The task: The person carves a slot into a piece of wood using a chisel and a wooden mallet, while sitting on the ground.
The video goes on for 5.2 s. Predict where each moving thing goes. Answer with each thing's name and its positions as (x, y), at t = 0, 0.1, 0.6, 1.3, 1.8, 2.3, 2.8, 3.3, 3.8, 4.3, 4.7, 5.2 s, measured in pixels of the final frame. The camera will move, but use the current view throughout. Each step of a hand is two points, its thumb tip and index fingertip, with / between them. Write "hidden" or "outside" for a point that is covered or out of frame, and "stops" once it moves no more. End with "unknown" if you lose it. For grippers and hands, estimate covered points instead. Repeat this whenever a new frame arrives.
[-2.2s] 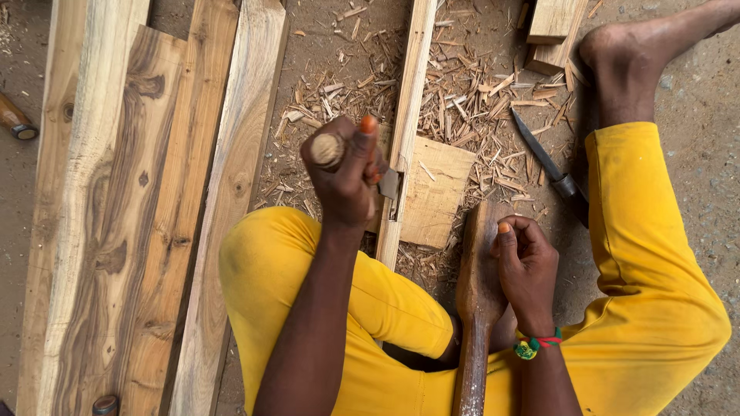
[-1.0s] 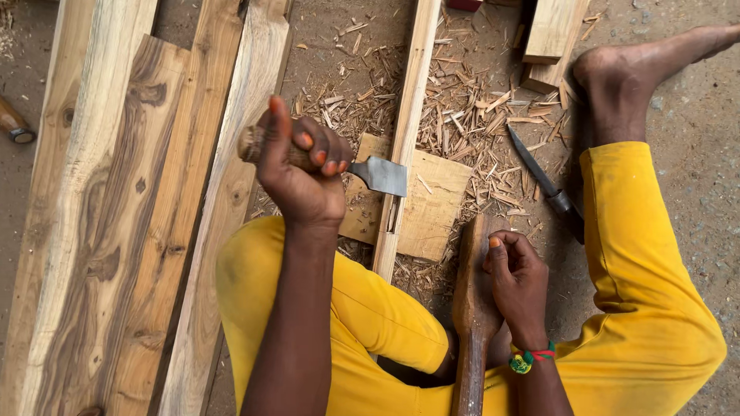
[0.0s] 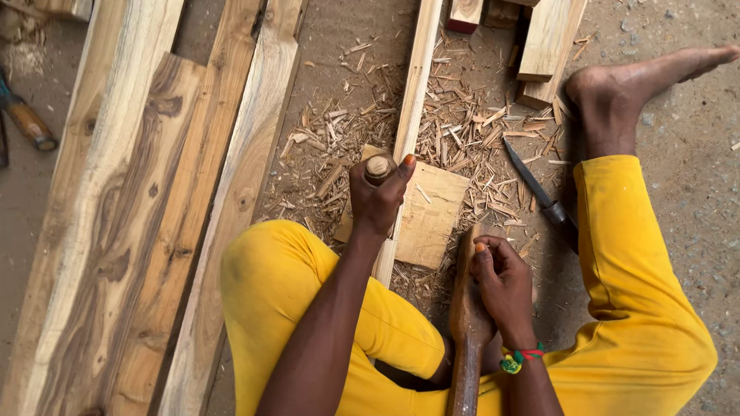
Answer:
wide chisel with wooden handle: (378, 170) (368, 179) (349, 167) (387, 188) (321, 175) (407, 187) (376, 185) (370, 180) (392, 202) (316, 205) (356, 205) (403, 211)
left hand: (412, 167)/(398, 194) (389, 148)/(381, 176) (373, 127)/(364, 162) (423, 177)/(403, 205) (274, 130)/(300, 165) (438, 172)/(414, 199) (414, 173)/(396, 199) (384, 146)/(374, 180) (422, 192)/(407, 211) (291, 175)/(296, 205) (379, 173)/(373, 207) (439, 189)/(421, 213)
right hand: (481, 253)/(477, 248) (482, 251)/(477, 246) (479, 249)/(477, 244) (476, 246)/(474, 242) (475, 244)/(472, 239) (471, 246)/(470, 241) (470, 241)/(469, 236) (467, 239)/(467, 231) (469, 241)/(467, 236) (470, 251)/(469, 244) stops

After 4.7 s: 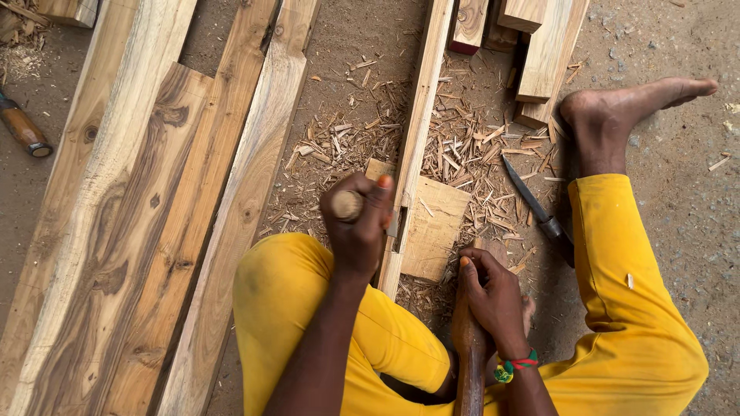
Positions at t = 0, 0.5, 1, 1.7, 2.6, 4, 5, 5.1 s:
wide chisel with wooden handle: (361, 210) (406, 217) (399, 211) (360, 200) (394, 204) (465, 228) (381, 175) (373, 186)
left hand: (385, 179)/(377, 213) (442, 196)/(423, 220) (433, 199)/(411, 221) (334, 162)/(343, 191) (426, 177)/(415, 207) (479, 223)/(473, 220) (412, 159)/(402, 192) (402, 159)/(396, 193)
right hand: (465, 261)/(464, 251) (463, 262)/(463, 253) (466, 263)/(466, 253) (472, 294)/(454, 283) (692, 72)/(605, 83) (528, 294)/(503, 301) (498, 271)/(490, 269) (487, 270)/(485, 270)

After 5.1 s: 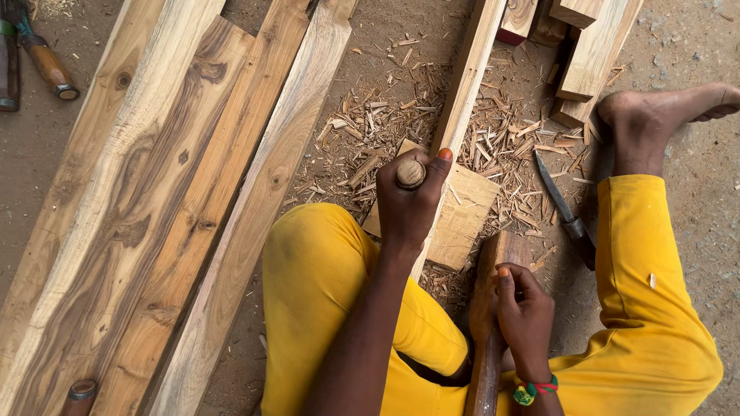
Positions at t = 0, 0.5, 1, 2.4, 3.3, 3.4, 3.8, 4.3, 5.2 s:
wide chisel with wooden handle: (409, 174) (410, 183) (404, 183) hidden hidden hidden hidden hidden (443, 180)
left hand: (445, 150)/(431, 185) (438, 151)/(427, 191) (432, 151)/(417, 191) (414, 199)/(412, 213) (411, 201)/(418, 217) (410, 201)/(418, 217) (415, 200)/(427, 216) (424, 201)/(441, 216) (477, 169)/(453, 196)
right hand: (501, 272)/(498, 271) (500, 265)/(496, 261) (508, 245)/(506, 238) (336, 169)/(403, 188) (357, 199)/(411, 219) (357, 196)/(413, 219) (399, 190)/(422, 204) (394, 183)/(415, 205) (536, 127)/(513, 146)

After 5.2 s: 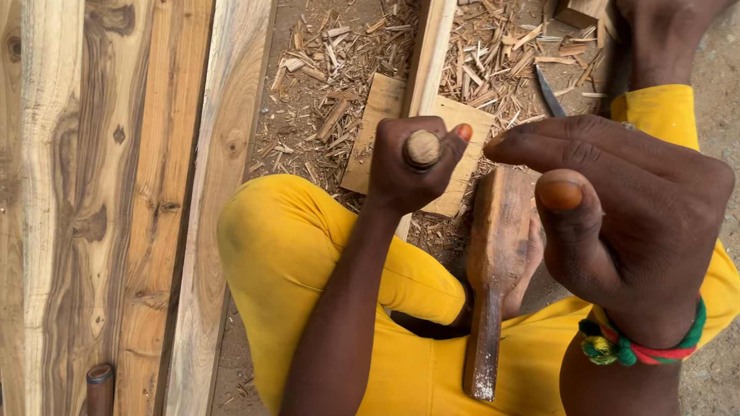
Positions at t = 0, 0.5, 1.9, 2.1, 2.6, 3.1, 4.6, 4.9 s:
wide chisel with wooden handle: (421, 149) hidden (452, 153) (447, 137) hidden hidden (446, 139) (434, 161)
left hand: (465, 131)/(435, 167) (453, 143)/(450, 102) (482, 164)/(480, 143) (488, 141)/(457, 159) (485, 144)/(466, 140) (386, 122)/(436, 124) (485, 123)/(455, 155) (472, 152)/(448, 171)
right hand: (524, 157)/(498, 145) (323, 122)/(339, 119) (477, 129)/(444, 135) (533, 123)/(490, 125) (440, 39)/(414, 37) (357, 123)/(389, 135) (559, 150)/(530, 152) (445, 171)/(459, 134)

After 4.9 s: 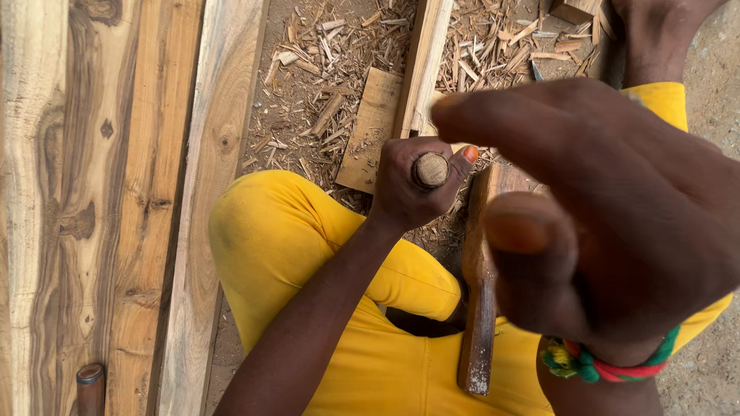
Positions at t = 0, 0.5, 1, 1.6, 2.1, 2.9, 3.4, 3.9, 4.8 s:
wide chisel with wooden handle: (429, 170) (437, 171) (445, 172) (428, 126) (430, 154) hidden hidden (422, 113) (420, 116)
left hand: (466, 161)/(443, 179) (421, 153)/(466, 130) (469, 188)/(468, 177) (462, 121)/(444, 139) (464, 148)/(438, 163) (443, 163)/(453, 129) (448, 133)/(456, 116) (471, 106)/(446, 133) (460, 108)/(444, 133)
right hand: (439, 185)/(453, 146) (360, 126)/(351, 70) (463, 143)/(444, 132) (609, 134)/(553, 129) (400, 136)/(412, 105) (338, 165)/(359, 156) (401, 161)/(394, 140) (582, 199)/(525, 185) (349, 70)/(354, 47)

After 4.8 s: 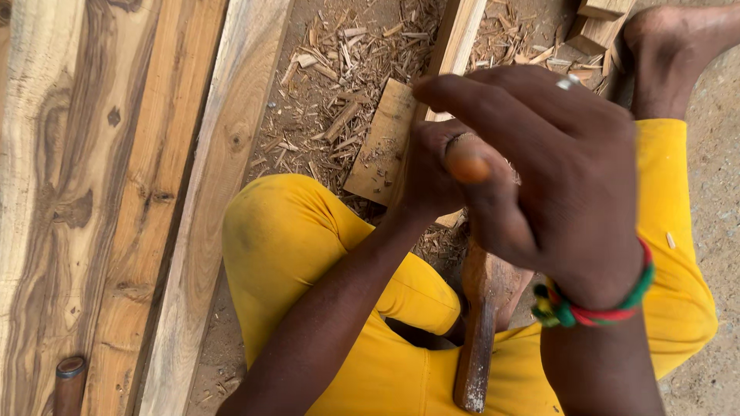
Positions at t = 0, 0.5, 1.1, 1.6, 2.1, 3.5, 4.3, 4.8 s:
wide chisel with wooden handle: (456, 147) (436, 144) hidden hidden hidden hidden hidden (451, 173)
left hand: (499, 145)/(478, 166) (484, 131)/(461, 161) (489, 150)/(474, 155) (462, 145)/(454, 139) (455, 137)/(453, 118) (405, 135)/(457, 121) (427, 167)/(467, 167) (508, 159)/(475, 186)
right hand: (450, 126)/(434, 89) (561, 152)/(502, 115) (449, 147)/(430, 112) (407, 147)/(410, 133) (373, 125)/(413, 135) (361, 151)/(376, 146) (400, 185)/(403, 177) (725, 245)/(619, 185)

